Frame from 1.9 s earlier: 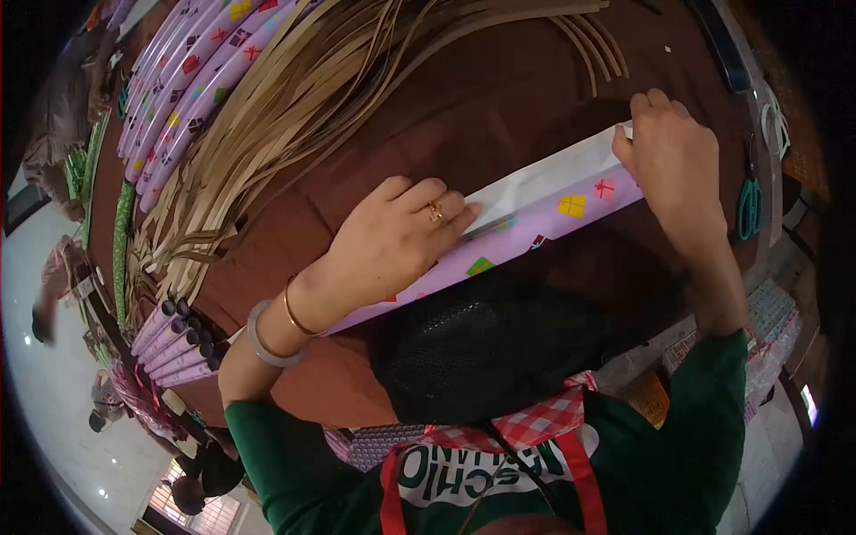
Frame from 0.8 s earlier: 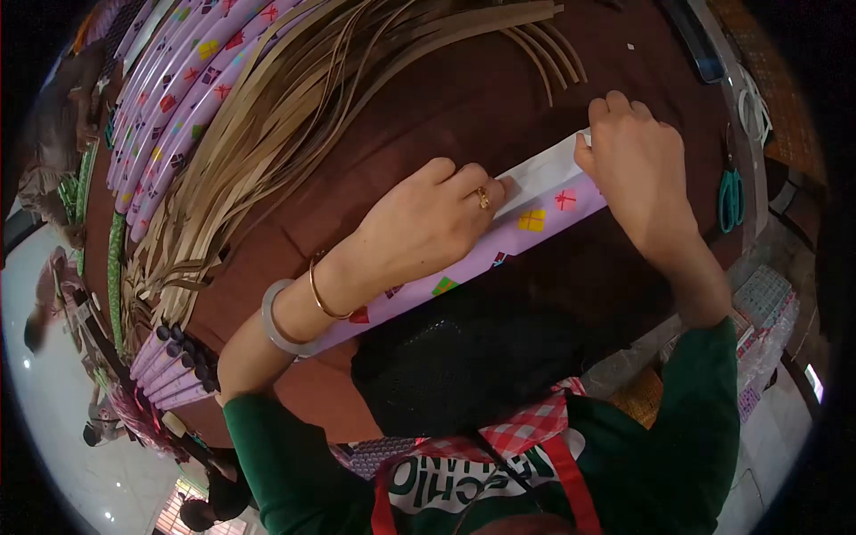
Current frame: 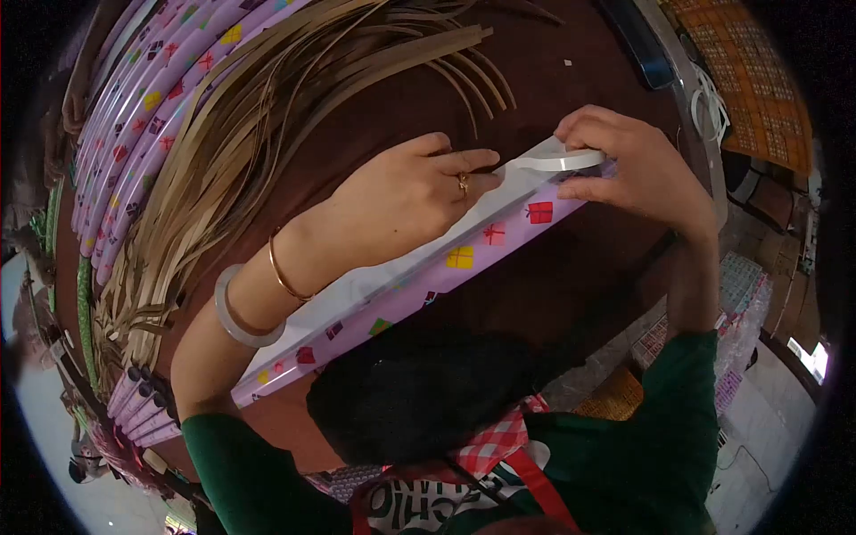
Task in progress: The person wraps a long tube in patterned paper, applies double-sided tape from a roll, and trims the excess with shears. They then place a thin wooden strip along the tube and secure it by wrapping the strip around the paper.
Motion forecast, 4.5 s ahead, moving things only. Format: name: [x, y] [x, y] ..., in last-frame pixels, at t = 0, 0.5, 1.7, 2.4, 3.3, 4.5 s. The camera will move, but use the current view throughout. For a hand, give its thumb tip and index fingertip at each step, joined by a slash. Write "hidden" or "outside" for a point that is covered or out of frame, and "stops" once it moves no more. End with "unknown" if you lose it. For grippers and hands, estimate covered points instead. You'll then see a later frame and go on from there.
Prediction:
long tube wrapped in purple patterned paper: [417, 285] [424, 279] [440, 268] [438, 269] [437, 268] [428, 273]
white double-sided tape roll: [568, 160] [628, 141] [649, 120] [639, 116] [643, 116] [665, 134]
left hand: [451, 210]/[472, 194] [462, 194]/[486, 190] [477, 190]/[478, 186] [480, 191]/[479, 188] [489, 184]/[552, 148] [513, 162]/[552, 148]
right hand: [574, 186]/[581, 152] [602, 178]/[613, 167] [618, 130]/[639, 117] [609, 125]/[634, 113] [611, 123]/[634, 114] [611, 122]/[642, 119]

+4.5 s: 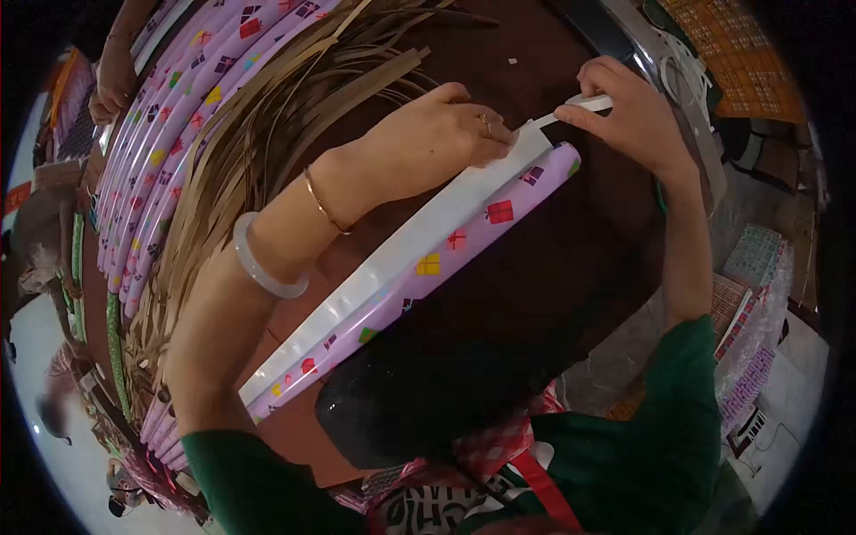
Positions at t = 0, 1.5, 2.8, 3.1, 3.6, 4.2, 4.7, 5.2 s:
long tube wrapped in purple patterned paper: [405, 282] [323, 318] [326, 321] [323, 323] [293, 369] [360, 350] [313, 345] [310, 341]
white double-sided tape roll: [590, 103] [637, 229] [637, 229] [637, 229] [637, 229] [551, 93] [548, 52] [548, 52]
teal-handled shears: [661, 197] [647, 231] [594, 178] [606, 185] [631, 171] [669, 199] stops
left hand: [471, 167]/[508, 147] [488, 174]/[509, 141] [492, 178]/[499, 154] [482, 177]/[502, 150] [487, 192]/[520, 148] [373, 283]/[375, 258] [274, 409]/[258, 398] [278, 405]/[257, 399]
right hand: [564, 108]/[600, 97] [634, 260]/[644, 197] [584, 195]/[595, 171] [594, 202]/[599, 178] [633, 186]/[638, 145] [544, 97]/[542, 75] [476, 152]/[485, 134] [486, 149]/[488, 134]

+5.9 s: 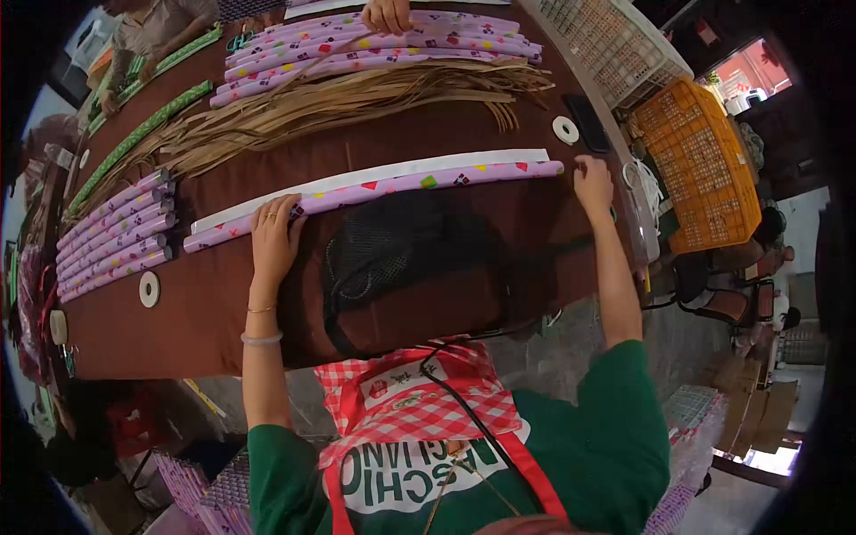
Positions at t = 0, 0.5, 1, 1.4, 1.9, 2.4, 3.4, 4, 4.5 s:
long tube wrapped in purple patterned paper: [372, 186] [367, 186] [353, 191] [349, 192] [351, 192] [353, 191] [382, 187] stops
left hand: [300, 217]/[297, 196] [300, 217]/[293, 197] [302, 218]/[293, 199] [302, 217]/[294, 199] [301, 219]/[293, 197] [302, 217]/[294, 199] [328, 215]/[325, 194] [317, 217]/[317, 196] [316, 218]/[316, 197]
right hand: [573, 171]/[576, 160] [569, 165]/[567, 152] [444, 170]/[436, 152] [456, 137]/[452, 131] [418, 161]/[425, 155] [428, 164]/[428, 156] [503, 186]/[504, 162] [520, 162]/[515, 154] [569, 148]/[562, 148]

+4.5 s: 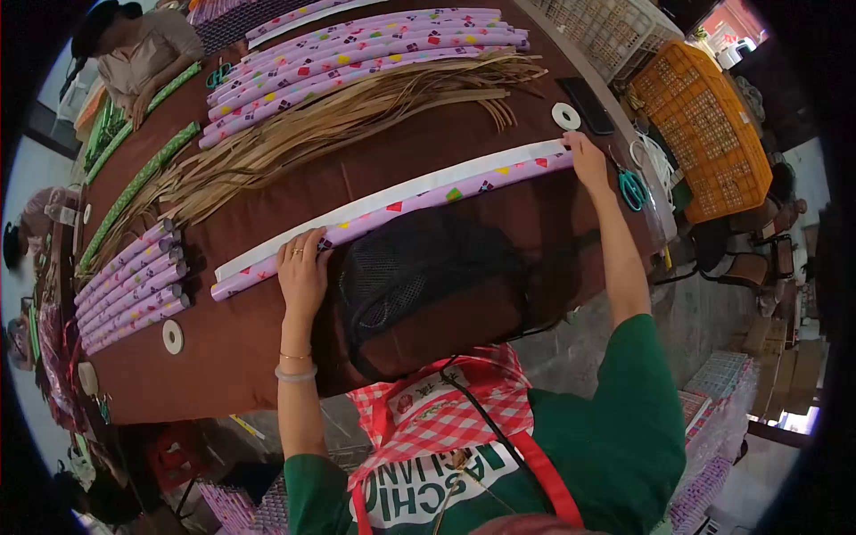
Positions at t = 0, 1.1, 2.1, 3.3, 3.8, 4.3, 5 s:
long tube wrapped in purple patterned paper: [391, 206] [349, 224] [390, 207] [407, 144] [396, 137] [404, 196] [398, 201]
left hand: [324, 250]/[320, 230] [328, 252]/[320, 230] [324, 252]/[320, 232] [282, 200]/[280, 181] [303, 182]/[301, 160] [331, 233]/[331, 213] [326, 240]/[323, 222]
right hand: [571, 137]/[565, 137] [500, 185]/[492, 165] [503, 188]/[496, 169] [521, 174]/[526, 152] [545, 175]/[543, 167] [505, 185]/[497, 164] [496, 187]/[491, 170]

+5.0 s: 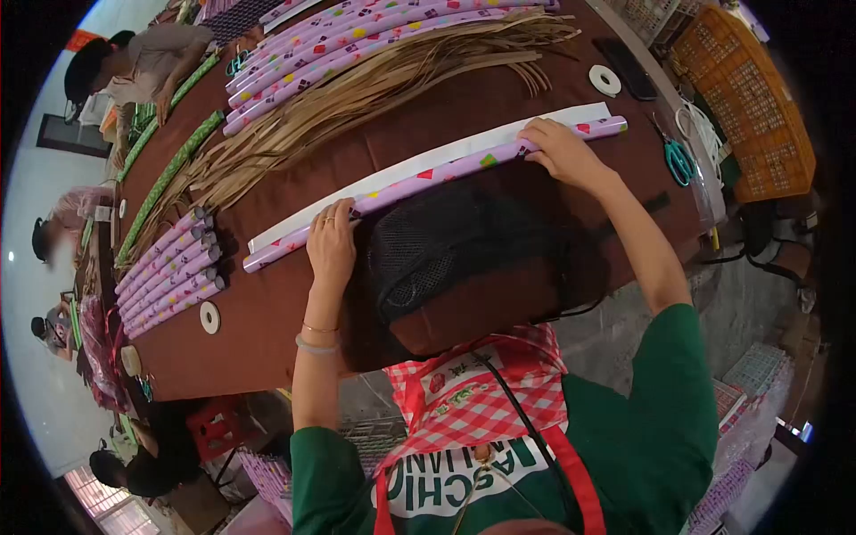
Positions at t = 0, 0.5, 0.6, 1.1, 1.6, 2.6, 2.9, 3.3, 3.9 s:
long tube wrapped in purple patterned paper: [424, 175] [424, 176] [425, 176] [427, 173] [379, 196] [315, 228] [322, 230] [310, 238] [308, 241]
left hand: [353, 218]/[347, 200] [352, 222]/[349, 202] [354, 223]/[349, 203] [352, 223]/[350, 204] [353, 223]/[348, 211] [224, 272]/[224, 267] [225, 271]/[228, 266] [245, 261]/[252, 256] [246, 260]/[252, 258]
right hand: [530, 157]/[524, 138] [597, 110]/[593, 106] [609, 104]/[606, 99] [608, 101]/[615, 101] [493, 145]/[486, 135] [251, 237]/[256, 228] [254, 251]/[261, 240] stops

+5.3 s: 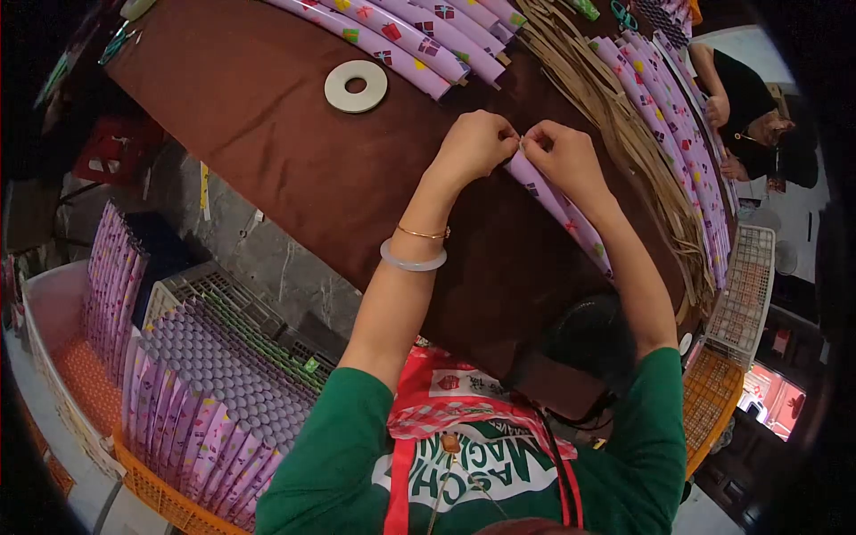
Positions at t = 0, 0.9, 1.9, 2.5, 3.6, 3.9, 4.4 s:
long tube wrapped in purple patterned paper: [597, 250] [603, 256] [618, 271] [618, 277] [614, 265] stops
white tape backing strip: hidden [523, 143] [571, 175] [636, 302] hidden hidden hidden
right hand: [526, 141]/[532, 140] [527, 142]/[535, 142] [592, 186]/[588, 186] [674, 373]/[668, 377] [530, 115]/[527, 124] [520, 131]/[521, 138] [522, 135]/[523, 135]

